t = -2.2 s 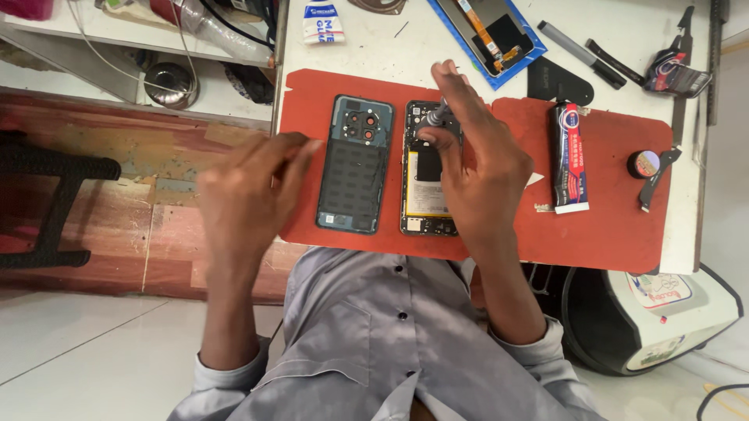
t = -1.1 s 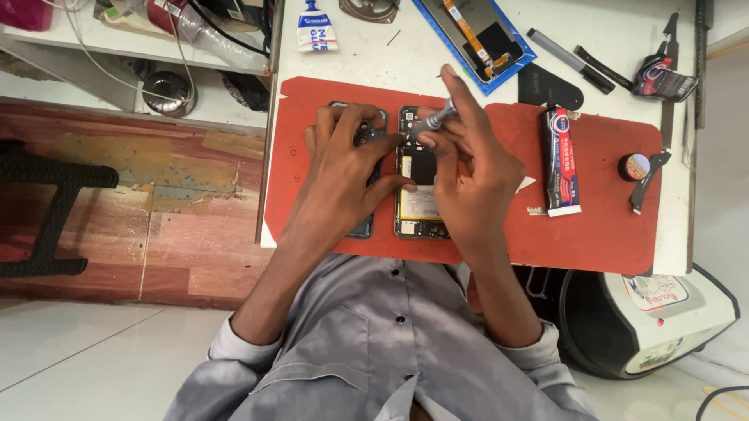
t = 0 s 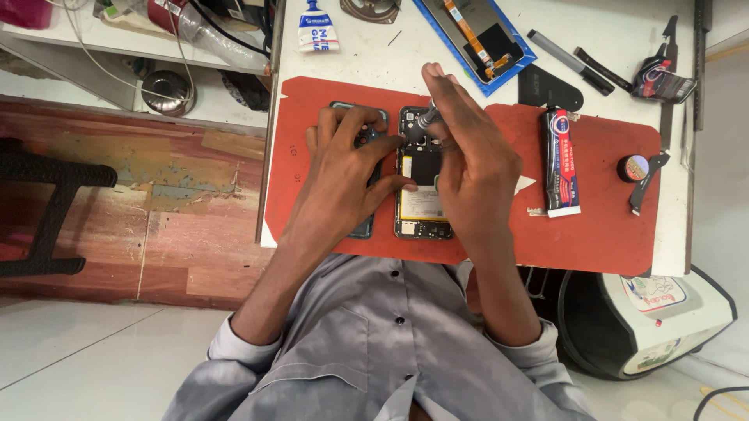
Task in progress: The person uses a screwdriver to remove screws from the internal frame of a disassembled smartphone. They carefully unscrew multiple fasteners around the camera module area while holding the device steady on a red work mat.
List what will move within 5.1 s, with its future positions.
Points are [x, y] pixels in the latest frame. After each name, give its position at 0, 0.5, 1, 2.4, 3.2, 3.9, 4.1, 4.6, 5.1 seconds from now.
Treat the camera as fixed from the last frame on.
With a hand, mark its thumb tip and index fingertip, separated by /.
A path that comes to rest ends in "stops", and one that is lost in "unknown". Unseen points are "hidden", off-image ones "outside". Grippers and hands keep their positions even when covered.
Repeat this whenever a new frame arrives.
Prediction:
left hand: [411, 188]/[400, 141] [410, 187]/[399, 143] [407, 177]/[398, 142] [403, 164]/[396, 143] [402, 163]/[396, 142] [402, 164]/[396, 138] [396, 160]/[402, 131] [401, 164]/[394, 131] [400, 167]/[395, 136]
right hand: [438, 129]/[435, 73] [427, 129]/[446, 73] [420, 127]/[442, 72] [419, 128]/[457, 69] [424, 126]/[439, 73] [419, 131]/[431, 77] [426, 138]/[427, 83] [445, 135]/[431, 82] [431, 125]/[451, 78]

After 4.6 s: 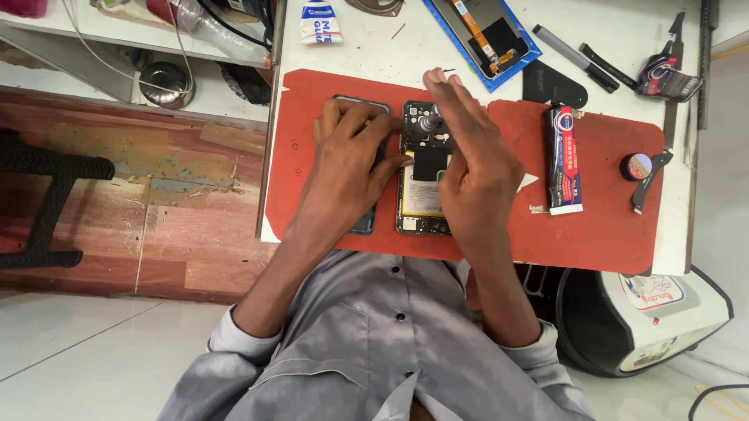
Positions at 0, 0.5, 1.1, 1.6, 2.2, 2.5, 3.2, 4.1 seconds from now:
silver-grey precision screwdriver: [434, 117] [441, 114] [493, 92] [501, 87] [474, 97] [482, 96] [488, 94] [490, 95]
left hand: [406, 161]/[399, 127] [404, 163]/[400, 133] [407, 164]/[403, 139] [419, 170]/[404, 112] stops
right hand: [451, 132]/[439, 77] [437, 122]/[459, 74] [487, 97]/[536, 42] [501, 91]/[530, 40] [444, 111]/[471, 66] [482, 100]/[482, 67] [488, 98]/[490, 62] [499, 103]/[502, 55]

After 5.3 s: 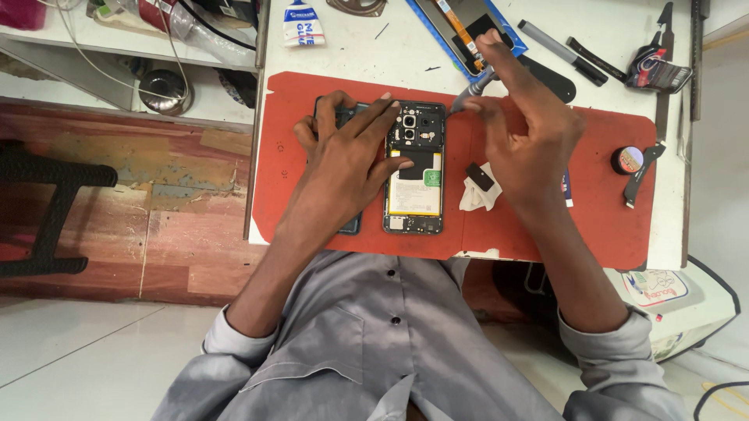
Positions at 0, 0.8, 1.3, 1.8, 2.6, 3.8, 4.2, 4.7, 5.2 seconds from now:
silver-grey precision screwdriver: [477, 85] [468, 87] [451, 88] [438, 86] [431, 97] [439, 97] stops
left hand: [410, 167]/[394, 106] [412, 155]/[407, 109] [410, 161]/[393, 106] [410, 162]/[391, 100] [415, 163]/[387, 83] [416, 164]/[386, 93] stops
right hand: [489, 93]/[487, 45] [459, 95]/[493, 32] [439, 101]/[464, 46] [418, 100]/[428, 61] [418, 103]/[420, 75] [465, 100]/[443, 51] [442, 102]/[439, 55] [475, 101]/[438, 56] [466, 101]/[440, 57]

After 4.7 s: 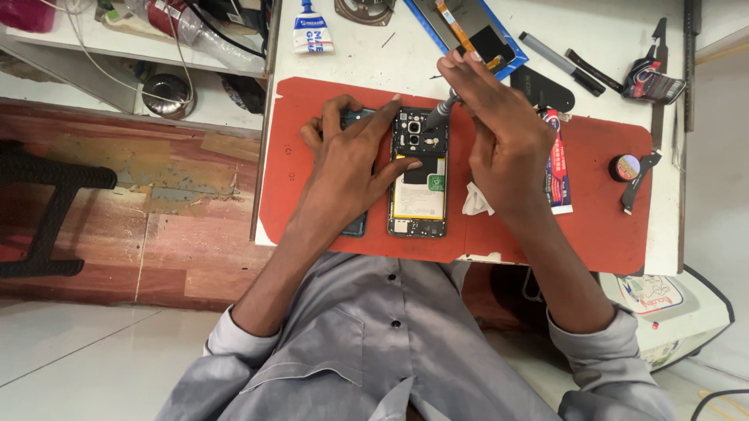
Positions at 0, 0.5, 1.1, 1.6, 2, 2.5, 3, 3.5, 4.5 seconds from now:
silver-grey precision screwdriver: [446, 105] [448, 103] [447, 102] [448, 98] [451, 97] [456, 95] stops
right hand: [482, 106]/[448, 62] [474, 107]/[450, 63] [479, 117]/[452, 63] [459, 104]/[457, 56] [448, 104]/[461, 49] [463, 104]/[462, 48] [468, 104]/[466, 52] [466, 98]/[476, 41] [464, 99]/[473, 43]

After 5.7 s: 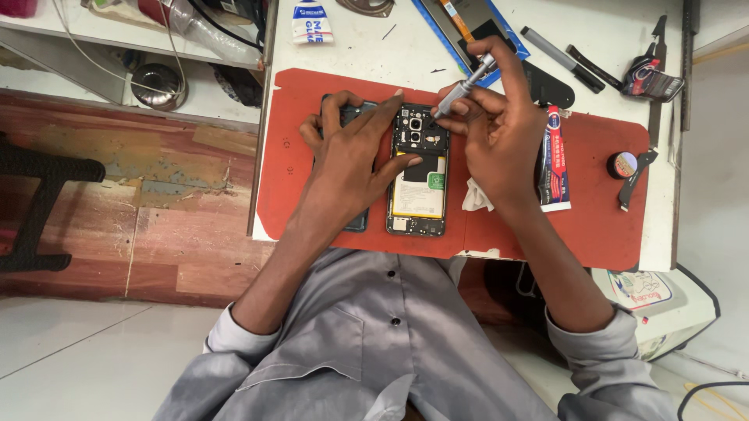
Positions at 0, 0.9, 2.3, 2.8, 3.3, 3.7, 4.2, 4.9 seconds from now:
silver-grey precision screwdriver: [461, 90] [450, 101] [460, 91] [459, 93] [465, 85] [436, 90] [418, 91] [430, 91]
left hand: [420, 164]/[397, 95] [419, 165]/[395, 96] [417, 157]/[399, 95] [422, 156]/[416, 122] [403, 130]/[401, 121] [363, 142]/[348, 138] [360, 145]/[351, 140] [373, 165]/[363, 138]
right hand: [471, 97]/[476, 44] [479, 102]/[446, 59] [452, 98]/[482, 41] [453, 98]/[479, 44] [454, 96]/[495, 31] [425, 103]/[456, 47] [393, 106]/[407, 68] [412, 97]/[419, 65]

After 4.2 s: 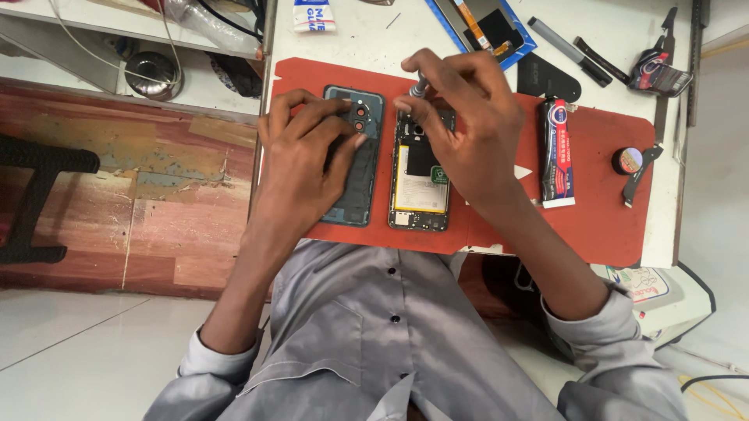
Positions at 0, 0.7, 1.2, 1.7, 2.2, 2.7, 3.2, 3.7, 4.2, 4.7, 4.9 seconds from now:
silver-grey precision screwdriver: [420, 87] [432, 87] [436, 93] [429, 91] [423, 91] [424, 91] [422, 92] [420, 91] [418, 92] [419, 92] [424, 86]
left hand: [359, 141]/[350, 135] [373, 161]/[362, 134] [378, 172]/[368, 138] [367, 169]/[357, 134] [365, 172]/[356, 142] [373, 161]/[364, 137] [400, 157]/[390, 114] stops
right hand: [394, 101]/[409, 62] [414, 92]/[421, 59] [458, 89]/[436, 51] [440, 99]/[430, 46] [444, 98]/[428, 39] [461, 100]/[428, 37] [448, 97]/[425, 42] [423, 99]/[422, 38] [434, 99]/[421, 41] [453, 105]/[423, 40] [423, 94]/[435, 34]

